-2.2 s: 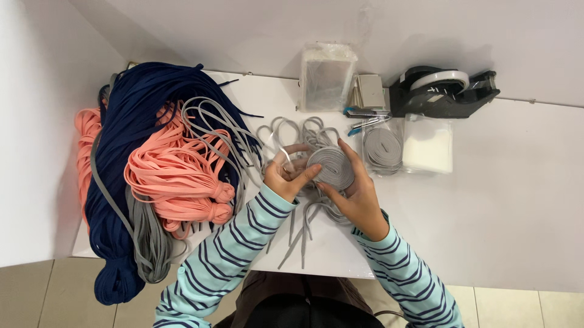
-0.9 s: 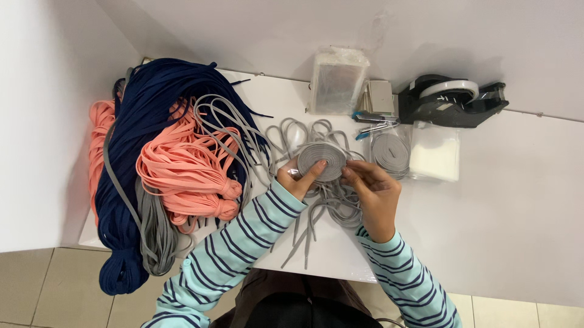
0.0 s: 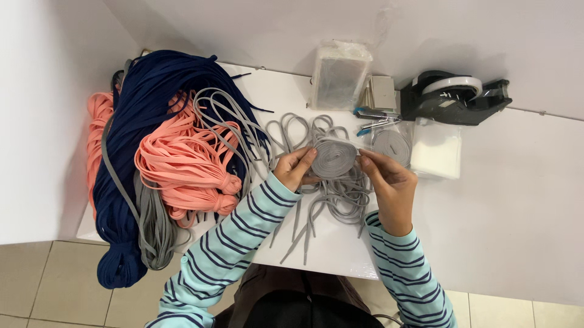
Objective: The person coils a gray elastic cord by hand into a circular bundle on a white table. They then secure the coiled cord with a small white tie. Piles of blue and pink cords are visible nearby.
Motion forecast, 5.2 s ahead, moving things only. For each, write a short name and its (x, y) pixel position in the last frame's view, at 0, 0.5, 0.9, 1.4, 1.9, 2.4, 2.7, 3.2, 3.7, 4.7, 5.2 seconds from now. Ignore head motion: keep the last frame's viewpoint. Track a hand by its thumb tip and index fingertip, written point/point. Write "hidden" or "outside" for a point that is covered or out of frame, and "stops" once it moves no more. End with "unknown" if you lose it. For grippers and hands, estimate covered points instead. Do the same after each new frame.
coiled gray cord in a clear plastic bag: (333, 159) (331, 166) (329, 163) (319, 160) (327, 161) (369, 168) (403, 148) (399, 148) (392, 148) stops
long loose gray cord strands: (334, 187) (334, 187) (334, 187) (334, 187) (334, 187) (334, 187) (334, 187) (334, 187) (328, 173) (331, 176) (310, 176)
left hand: (317, 149)/(323, 144) (326, 165)/(326, 147) (311, 142)/(315, 164) (302, 142)/(306, 140) (324, 160)/(312, 148) (347, 178)/(342, 163) (336, 167)/(337, 166) (328, 174)/(330, 165) (302, 157)/(304, 151) (304, 151)/(319, 159) (276, 139)/(288, 143)
right hand: (363, 158)/(362, 150) (356, 162)/(355, 150) (356, 165)/(354, 154) (351, 188)/(345, 170) (349, 163)/(354, 157) (389, 154)/(408, 133) (415, 128)/(434, 106) (376, 153)/(384, 137) (347, 215)/(358, 202) (360, 151)/(368, 125) (328, 171)/(334, 169)

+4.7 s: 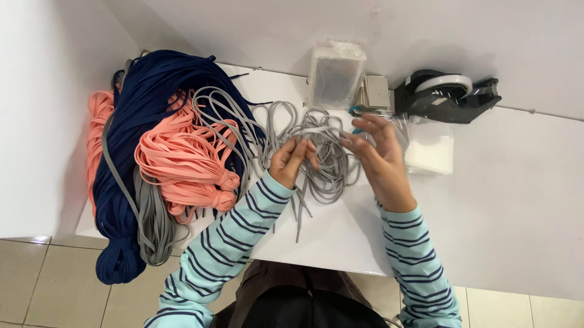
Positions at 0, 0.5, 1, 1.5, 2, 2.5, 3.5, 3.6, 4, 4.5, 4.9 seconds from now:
long loose gray cord strands: (326, 155) (301, 156) (303, 163) (312, 162) (314, 157) (321, 155) (325, 156) (326, 156) (321, 151) (320, 156) (319, 157)
left hand: (301, 144)/(315, 152) (273, 133)/(285, 136) (335, 180)/(313, 180) (275, 136)/(285, 136) (291, 135)/(302, 144) (334, 175)/(328, 158) (338, 181)/(329, 173) (336, 173)/(330, 172) (266, 123)/(270, 126) (305, 150)/(311, 169) (324, 172)/(312, 192)
right hand: (355, 141)/(362, 117) (324, 162)/(330, 161) (326, 162)/(324, 166) (355, 150)/(351, 150) (356, 151)/(350, 146) (337, 160)/(335, 153) (341, 166)/(340, 150) (341, 163)/(341, 149) (371, 153)/(364, 144) (348, 151)/(346, 140) (328, 184)/(330, 133)

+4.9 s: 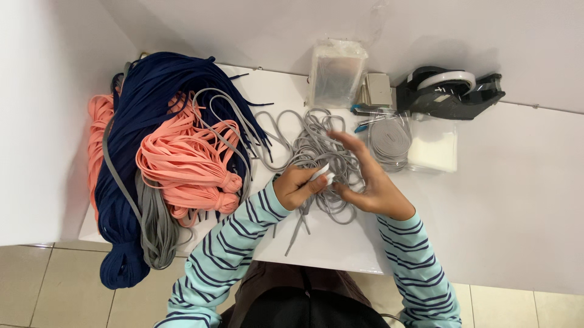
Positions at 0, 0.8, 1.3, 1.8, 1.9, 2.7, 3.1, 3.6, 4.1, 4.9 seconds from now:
long loose gray cord strands: (326, 165) (331, 163) (335, 157) stops
left hand: (327, 174)/(316, 193) (335, 164)/(334, 158) (316, 145)/(315, 142) (315, 148)/(317, 138) (321, 153)/(322, 145) (328, 158)/(328, 152) (330, 163)/(332, 156) (335, 170)/(337, 156) (322, 155)/(319, 141) (336, 173)/(336, 167)
right hand: (331, 186)/(333, 134) (340, 168)/(335, 161) (378, 145)/(371, 139) (355, 161)/(350, 158) (351, 160)/(347, 156) (346, 164)/(344, 157) (346, 162)/(346, 155) (350, 165)/(348, 156) (392, 143)/(395, 138) (351, 163)/(353, 152)

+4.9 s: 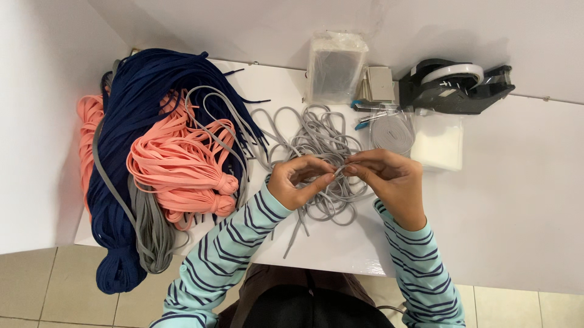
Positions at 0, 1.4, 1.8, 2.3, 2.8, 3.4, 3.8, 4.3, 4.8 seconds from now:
left hand: (333, 178)/(333, 171) (333, 177)/(332, 166) (330, 173)/(329, 164) (331, 170)/(332, 163) (319, 157)/(319, 156) (318, 162)/(317, 145) (336, 171)/(337, 165) (330, 175)/(330, 165) (334, 169)/(333, 164)
right hand: (348, 167)/(351, 156) (354, 170)/(352, 161) (352, 174)/(351, 163) (344, 173)/(342, 167) (393, 143)/(393, 141) (386, 149)/(392, 143) (341, 172)/(341, 165) (337, 168)/(335, 174) (340, 169)/(341, 169)

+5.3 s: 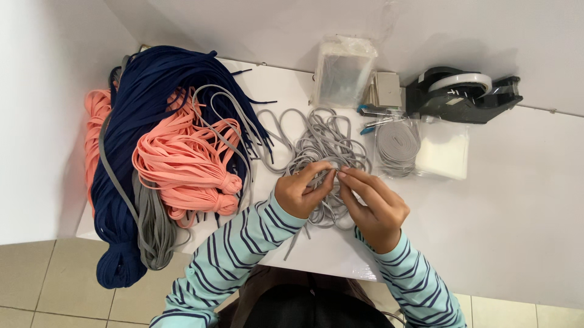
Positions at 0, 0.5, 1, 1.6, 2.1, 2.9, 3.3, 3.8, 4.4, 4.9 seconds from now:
right hand: (343, 170)/(337, 176) (353, 165)/(346, 173) (347, 169)/(347, 170) (343, 172)/(347, 165) (341, 172)/(344, 165) (346, 172)/(351, 166) stops

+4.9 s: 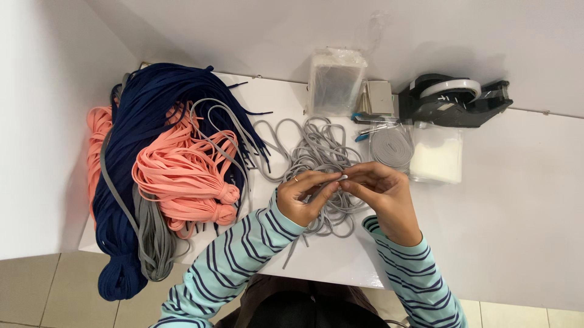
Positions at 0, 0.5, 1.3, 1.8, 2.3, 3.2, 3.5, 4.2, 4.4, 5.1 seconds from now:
left hand: (335, 184)/(337, 175) (332, 179)/(333, 173) (331, 177)/(331, 173) (331, 178)/(333, 173) (332, 179)/(332, 173) (327, 174)/(325, 168) (328, 174)/(326, 167) (331, 181)/(333, 170) (325, 178)/(332, 169) (330, 184)/(335, 177)

